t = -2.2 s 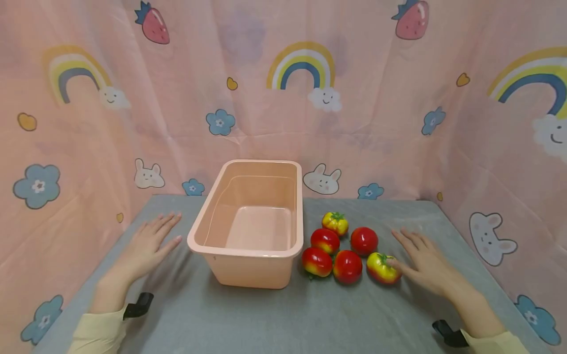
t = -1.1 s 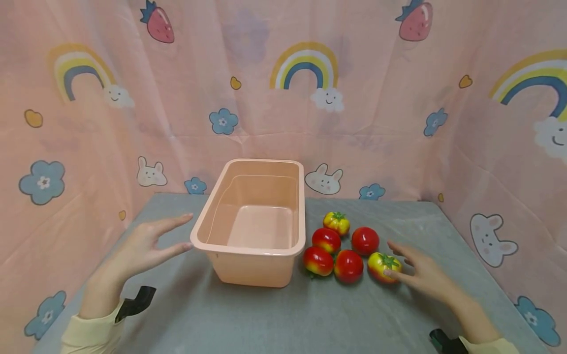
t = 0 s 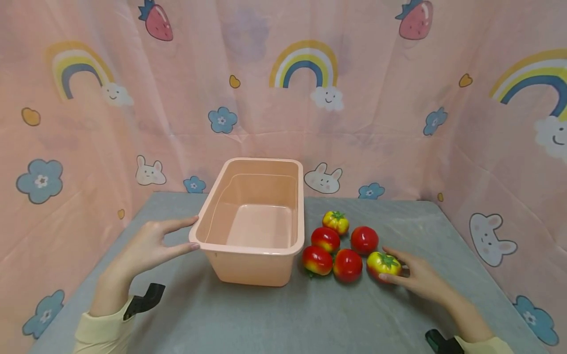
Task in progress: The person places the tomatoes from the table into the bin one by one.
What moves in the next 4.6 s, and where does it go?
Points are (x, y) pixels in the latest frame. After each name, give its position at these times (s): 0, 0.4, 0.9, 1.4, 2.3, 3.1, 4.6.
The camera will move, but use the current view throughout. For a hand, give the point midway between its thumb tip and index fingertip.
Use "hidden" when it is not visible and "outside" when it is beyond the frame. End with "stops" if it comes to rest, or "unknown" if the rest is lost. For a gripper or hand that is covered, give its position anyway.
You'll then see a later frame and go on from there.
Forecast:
yellow-red tomato with green stem: (384, 266) (384, 267) (384, 267) (382, 260) (370, 240) (355, 223) (309, 197)
right hand: (387, 260) (386, 260) (385, 262) (384, 257) (372, 238) (358, 222) (314, 196)

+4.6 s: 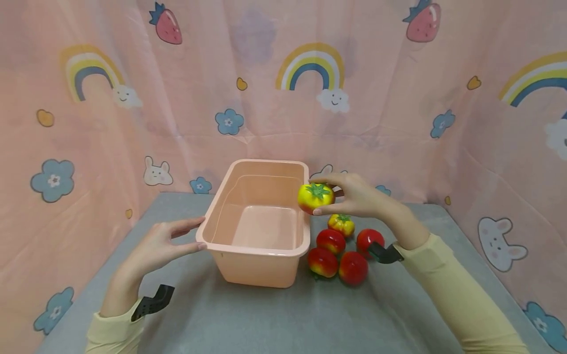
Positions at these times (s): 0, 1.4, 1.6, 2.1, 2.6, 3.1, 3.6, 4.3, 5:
right hand: (320, 198) (317, 200) (326, 201) (341, 211) (351, 226) (357, 239) (359, 249) (359, 259) (356, 261)

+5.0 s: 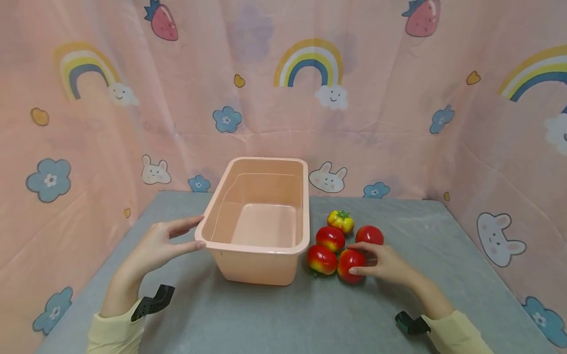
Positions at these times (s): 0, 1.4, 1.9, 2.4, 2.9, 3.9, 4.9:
red tomato with yellow top: (352, 265) (352, 266) (355, 264) (357, 260) (358, 256) (350, 241) (339, 223)
right hand: (356, 258) (356, 259) (360, 258) (361, 254) (362, 250) (355, 235) (343, 219)

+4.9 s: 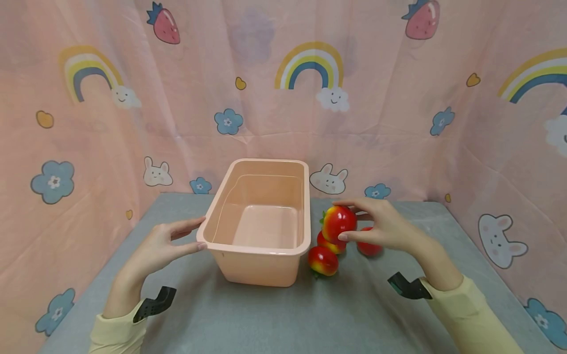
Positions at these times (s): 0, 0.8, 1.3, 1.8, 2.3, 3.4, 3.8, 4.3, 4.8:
red tomato with yellow top: (339, 224) (328, 210) (313, 203) (298, 199) (280, 198) hidden hidden hidden hidden
right hand: (344, 220) (334, 207) (320, 199) (305, 195) (287, 194) (304, 197) (317, 203) (334, 212) (352, 217)

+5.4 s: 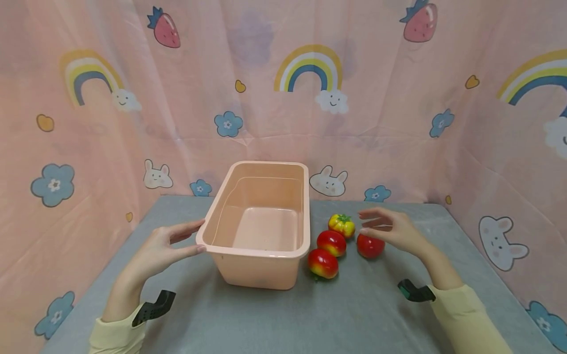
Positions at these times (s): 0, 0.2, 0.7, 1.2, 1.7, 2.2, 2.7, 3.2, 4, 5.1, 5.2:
right hand: (368, 222) (371, 224) (380, 226) (381, 230) (380, 234) (378, 235) (378, 236) (378, 237) (380, 236) (386, 234) (386, 234)

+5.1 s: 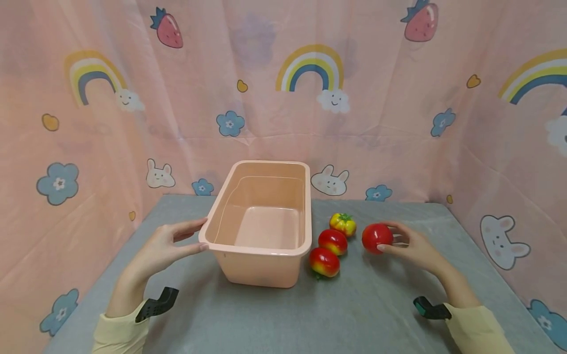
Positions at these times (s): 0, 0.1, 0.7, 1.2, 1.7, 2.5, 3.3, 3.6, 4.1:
glossy red tomato: (377, 239) (377, 239) (373, 238) (369, 239) (362, 238) (351, 229) (332, 210) (320, 201) (304, 195)
right hand: (387, 233) (387, 233) (382, 234) (377, 235) (371, 233) (361, 226) (341, 206) (331, 199) (314, 193)

